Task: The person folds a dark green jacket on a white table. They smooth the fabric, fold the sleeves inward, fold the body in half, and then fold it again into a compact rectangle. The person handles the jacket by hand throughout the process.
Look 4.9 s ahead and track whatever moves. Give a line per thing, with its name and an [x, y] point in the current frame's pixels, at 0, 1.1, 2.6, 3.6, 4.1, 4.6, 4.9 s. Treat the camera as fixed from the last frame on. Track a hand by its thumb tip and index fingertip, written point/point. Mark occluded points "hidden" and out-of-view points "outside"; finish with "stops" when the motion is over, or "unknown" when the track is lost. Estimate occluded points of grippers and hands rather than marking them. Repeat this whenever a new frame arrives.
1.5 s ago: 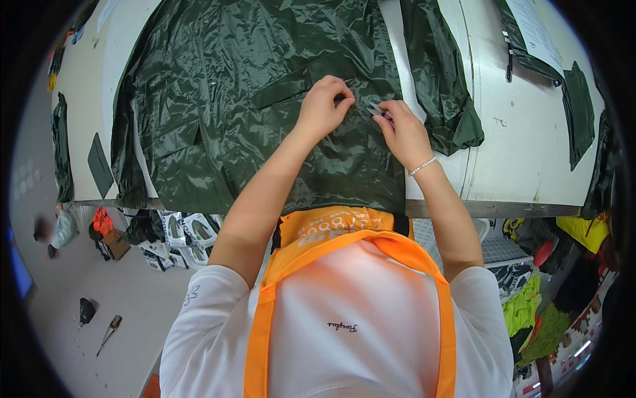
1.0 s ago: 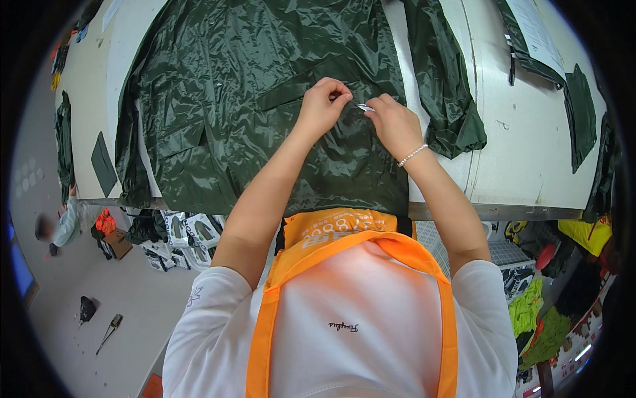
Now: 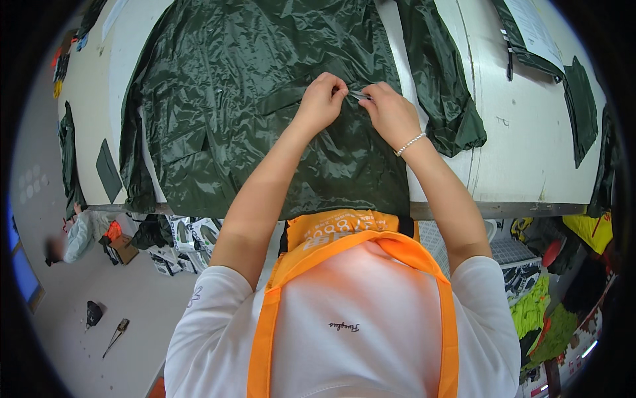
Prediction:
dark green jacket: [278, 92] [278, 92] [278, 92] [264, 83] [257, 87] stops
small metal thread snips: [361, 97] [359, 96] [423, 119] [423, 150] [407, 153] [417, 166] [423, 174]
left hand: [343, 90]/[341, 88] [344, 89]/[341, 88] [271, 93]/[263, 84] [378, 142]/[387, 124] [315, 159]/[346, 149] [331, 152]/[341, 135] [383, 179]/[390, 164]
right hand: [363, 102]/[368, 96] [360, 101]/[363, 97] [414, 121]/[418, 112] [405, 158]/[411, 138] [386, 161]/[383, 145] [388, 178]/[389, 160] [400, 189]/[394, 171]

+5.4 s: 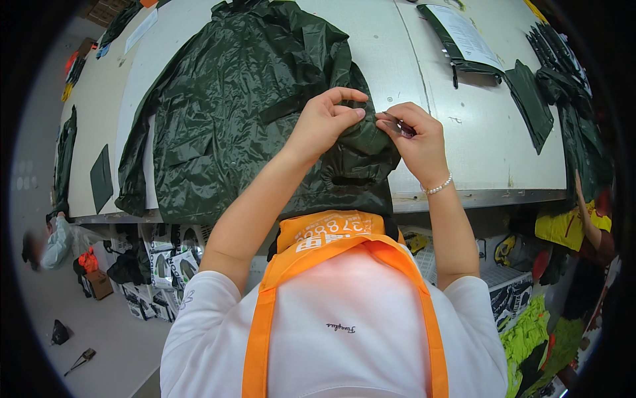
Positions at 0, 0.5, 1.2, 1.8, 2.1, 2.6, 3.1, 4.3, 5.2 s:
dark green jacket: [260, 109] [260, 111] [259, 110] [260, 110] [261, 110] [249, 113] [235, 118] [265, 110] [265, 113]
small metal thread snips: [396, 123] [394, 123] [387, 129] [376, 126] [375, 130] [416, 140] [416, 121] [463, 152] [424, 156]
left hand: [361, 113]/[364, 102] [368, 127]/[369, 121] [365, 115]/[363, 114] [347, 112]/[346, 114] [357, 114]/[356, 117] [289, 206]/[279, 206] [367, 172]/[355, 108] [318, 128]/[310, 129] [364, 143]/[362, 140]
right hand: [380, 126]/[386, 116] [377, 119]/[381, 115] [380, 135]/[386, 125] [369, 135]/[378, 124] [371, 137]/[378, 127] [401, 140]/[404, 120] [400, 122]/[397, 106] [438, 144]/[449, 149] [420, 163]/[426, 153]

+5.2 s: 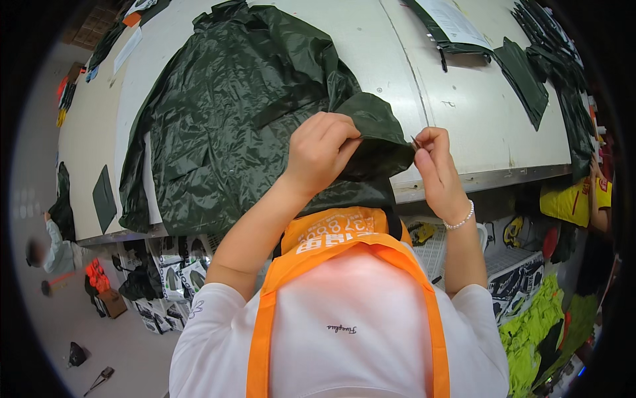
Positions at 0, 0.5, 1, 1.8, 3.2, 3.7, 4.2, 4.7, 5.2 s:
dark green jacket: [253, 119] [251, 122] [228, 131] [234, 102] [212, 139] [197, 139] [187, 138] [174, 139] [172, 131]
small metal thread snips: [417, 144] [393, 147] [398, 149] [316, 112] [254, 199] [234, 194] [237, 185] [213, 172] [204, 153]
left hand: [355, 137]/[351, 135] [364, 151]/[357, 151] [369, 196]/[370, 180] [221, 117]/[203, 100] [228, 196]/[225, 189] [225, 199]/[220, 195] [218, 173]/[224, 166] [205, 155]/[212, 150] [202, 148]/[211, 140]
right hand: [414, 152]/[419, 141] [384, 154]/[392, 146] [370, 158]/[371, 148] [322, 112]/[306, 90] [245, 203]/[247, 197] [230, 196]/[228, 193] [226, 185]/[230, 178] [210, 177]/[209, 164] [205, 159]/[206, 151]

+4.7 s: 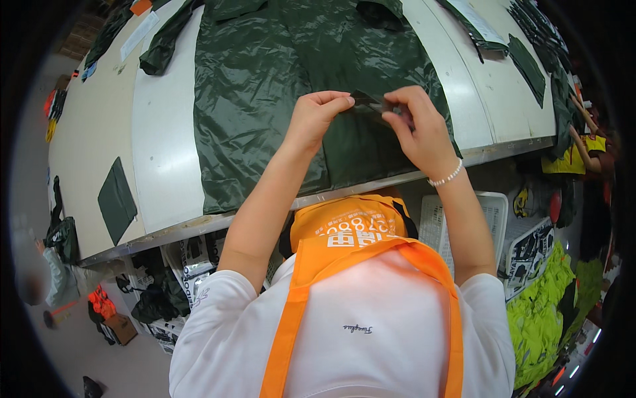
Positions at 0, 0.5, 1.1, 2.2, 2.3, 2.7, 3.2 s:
dark green jacket: [313, 75] [309, 67] [305, 77] [305, 95] [306, 95] [306, 94] [300, 90]
small metal thread snips: [394, 109] [370, 92] [381, 103] [344, 154] [341, 155] [333, 159] [368, 141]
left hand: [352, 100]/[353, 97] [354, 90]/[357, 86] [350, 99]/[353, 93] [305, 165]/[305, 158] [308, 167]/[308, 160] [307, 167]/[310, 163] [247, 140]/[249, 142]
right hand: [386, 116]/[390, 101] [371, 99]/[375, 90] [358, 110]/[366, 91] [338, 160]/[337, 153] [336, 161]/[334, 154] [332, 163]/[330, 157] [358, 154]/[362, 133]

